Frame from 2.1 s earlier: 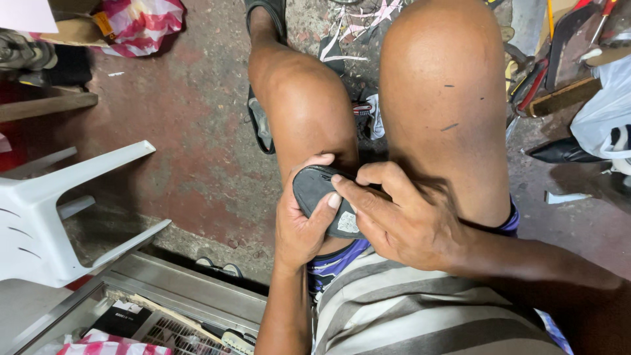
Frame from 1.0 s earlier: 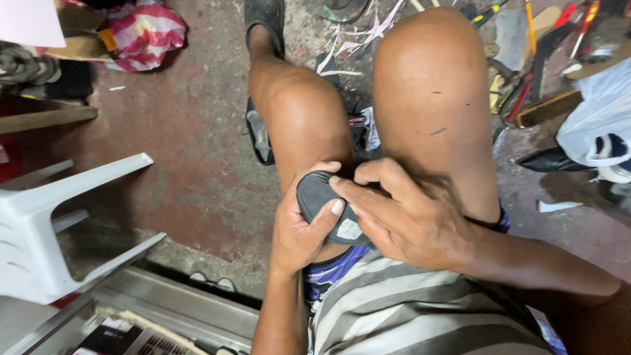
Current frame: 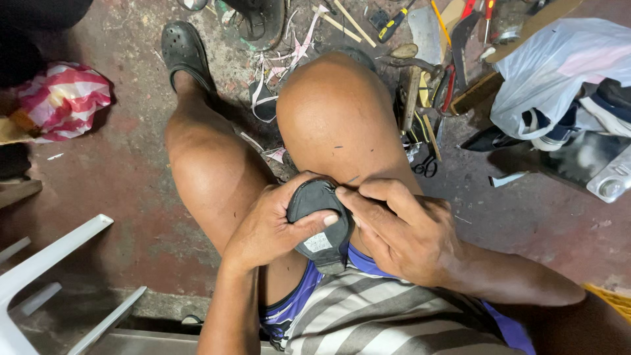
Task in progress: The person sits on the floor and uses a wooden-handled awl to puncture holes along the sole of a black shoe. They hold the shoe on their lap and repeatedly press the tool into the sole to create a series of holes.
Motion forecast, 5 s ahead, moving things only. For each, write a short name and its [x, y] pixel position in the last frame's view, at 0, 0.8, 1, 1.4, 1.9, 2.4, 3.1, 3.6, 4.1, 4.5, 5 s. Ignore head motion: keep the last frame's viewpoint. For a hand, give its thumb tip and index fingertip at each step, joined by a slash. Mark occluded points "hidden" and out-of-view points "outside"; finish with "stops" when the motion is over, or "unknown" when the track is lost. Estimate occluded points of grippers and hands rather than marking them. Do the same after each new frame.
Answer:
wooden-handled awl: [367, 206] [361, 195] [361, 186] [369, 195] [366, 196] [349, 191] [366, 195] [362, 193] [360, 184] [355, 184] [389, 169]
left hand: [335, 219]/[331, 191] [333, 219]/[330, 188] [334, 221]/[330, 189] [335, 225]/[332, 189] [335, 223]/[331, 189] [334, 224]/[332, 191] [334, 224]/[330, 196] [335, 222]/[331, 194] [336, 222]/[330, 195] [336, 223]/[330, 198] [336, 235]/[329, 202]
right hand: [361, 217]/[346, 190] [367, 201]/[332, 183] [367, 197]/[335, 175] [373, 210]/[342, 187] [373, 208]/[339, 184] [352, 201]/[323, 181] [365, 204]/[342, 186] [359, 204]/[337, 183] [366, 195]/[333, 182] [356, 198]/[329, 186] [377, 180]/[359, 159]

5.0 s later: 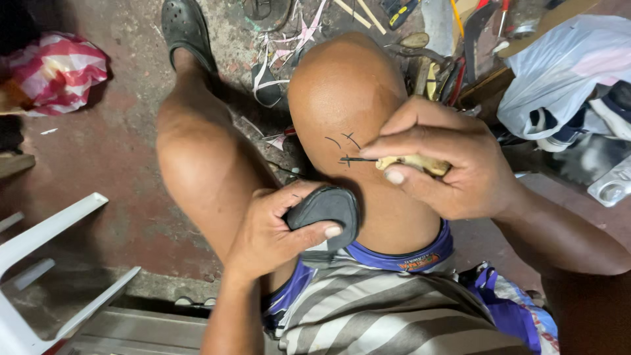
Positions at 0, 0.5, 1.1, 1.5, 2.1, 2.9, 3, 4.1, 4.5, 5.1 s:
black flat shoe: [322, 222] [314, 206] [311, 205] [310, 206] [312, 205] [312, 206] [311, 206] [282, 202] [223, 201] [224, 214]
wooden-handled awl: [399, 163] [400, 189] [390, 188] [386, 183] [373, 175] [381, 183] [381, 182] [402, 169] [356, 211] [345, 162]
left hand: [339, 228]/[333, 194] [332, 213]/[331, 188] [328, 213]/[325, 187] [327, 211]/[326, 188] [329, 211]/[323, 191] [330, 214]/[326, 188] [329, 215]/[326, 188] [288, 186]/[294, 164] [133, 191]/[153, 155] [130, 231]/[149, 206]
right hand: [385, 173]/[368, 152] [390, 196]/[377, 173] [383, 197]/[364, 174] [377, 189]/[360, 170] [372, 184]/[348, 168] [373, 188]/[356, 171] [375, 191]/[357, 171] [404, 164]/[386, 149] [333, 240]/[336, 184] [321, 191]/[334, 138]

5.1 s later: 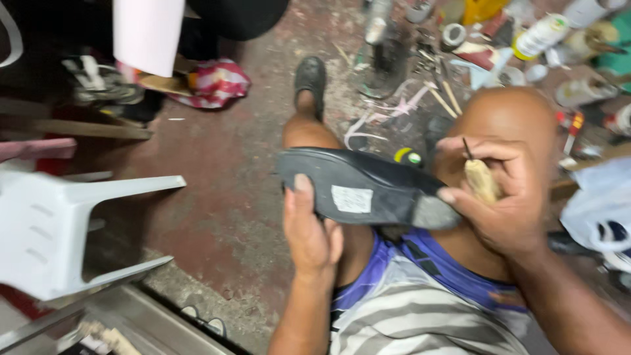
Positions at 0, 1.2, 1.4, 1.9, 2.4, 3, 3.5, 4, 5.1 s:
black flat shoe: [367, 190] [390, 214] [372, 175] [316, 166] [324, 169] [340, 162] [337, 171] [333, 177] [332, 181]
wooden-handled awl: [479, 177] [461, 127] [476, 118] [402, 214] [412, 194] [422, 178] [410, 223] [404, 233] [405, 230]
left hand: [297, 178]/[312, 168] [355, 215]/[394, 186] [348, 180]/[367, 150] [294, 169]/[294, 142] [288, 165]/[315, 143] [327, 181]/[327, 151] [329, 188]/[325, 169] [323, 196]/[325, 178] [349, 213]/[333, 186]
right hand: [446, 199]/[476, 157] [442, 174]/[415, 111] [452, 137]/[445, 100] [393, 216]/[382, 193] [399, 204]/[394, 175] [399, 195]/[408, 161] [404, 225]/[395, 204] [400, 236]/[386, 216] [402, 233]/[389, 211]

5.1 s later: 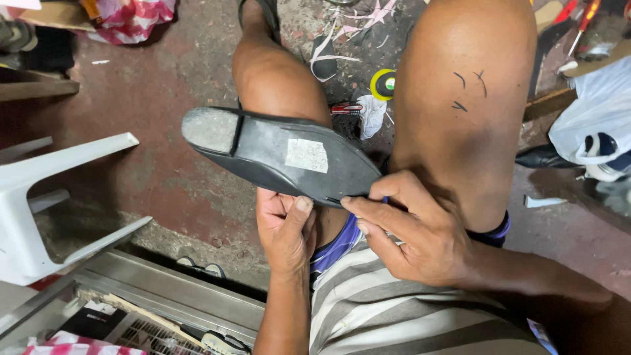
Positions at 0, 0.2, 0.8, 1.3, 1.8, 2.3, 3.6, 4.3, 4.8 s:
wooden-handled awl: [373, 219] [373, 220] [368, 218] [362, 214] [361, 210] [357, 206] [348, 204] [354, 208] [352, 207]
left hand: [306, 197]/[287, 159] [303, 197]/[285, 159] [321, 199]/[293, 162] [321, 196]/[291, 156] [325, 194]/[296, 156] [324, 191]/[297, 157] [333, 193]/[308, 170] [328, 197]/[303, 164] [331, 197]/[307, 170]
right hand: [370, 220]/[352, 198] [371, 223]/[350, 202] [365, 218]/[347, 198] [359, 214]/[341, 192] [355, 211]/[342, 189] [353, 211]/[338, 184] [347, 208]/[328, 185] [358, 214]/[336, 189] [353, 212]/[331, 187]

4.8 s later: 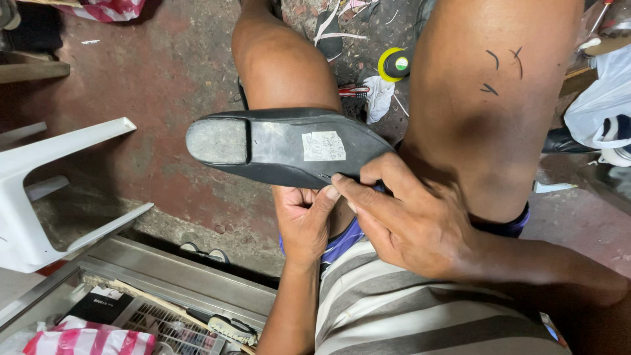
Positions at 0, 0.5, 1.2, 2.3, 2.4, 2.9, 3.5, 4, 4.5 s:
black flat shoe: [291, 147] [291, 145] [296, 157] [297, 153] [299, 153] [302, 152] [296, 167] [284, 165] [282, 160]
wooden-handled awl: [360, 199] [351, 195] [363, 192] [353, 198] [352, 196] [344, 193] [388, 176] [387, 169] [397, 149]
left hand: [335, 188]/[309, 158] [333, 186]/[309, 160] [341, 197]/[320, 164] [340, 195]/[318, 165] [340, 197]/[323, 166] [342, 200]/[330, 176] [311, 217]/[302, 160] [285, 206]/[295, 166] [273, 198]/[286, 155]
right hand: [360, 204]/[337, 178] [351, 202]/[328, 176] [354, 188]/[337, 160] [355, 208]/[330, 179] [354, 204]/[328, 177] [345, 201]/[320, 173] [369, 178]/[355, 152] [373, 169]/[355, 143] [405, 152]/[386, 96]

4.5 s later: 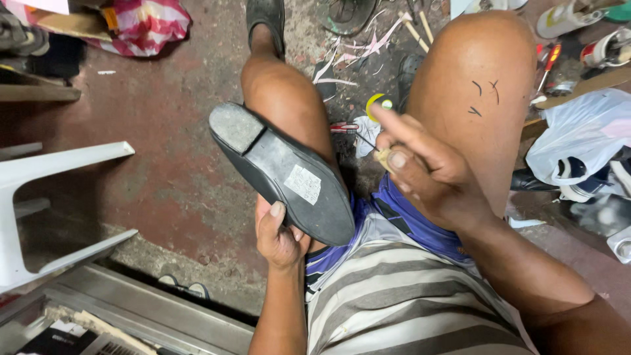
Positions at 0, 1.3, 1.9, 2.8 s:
black flat shoe: [282, 175] [336, 101] [319, 94] [319, 94]
wooden-handled awl: [385, 159] [425, 127] [390, 135] [371, 139]
left hand: [274, 206]/[286, 170] [297, 95]/[317, 106] [333, 113]/[337, 96] [339, 121]/[341, 99]
right hand: [392, 160]/[376, 116] [413, 131]/[407, 105] [382, 139]/[372, 109] [353, 136]/[342, 111]

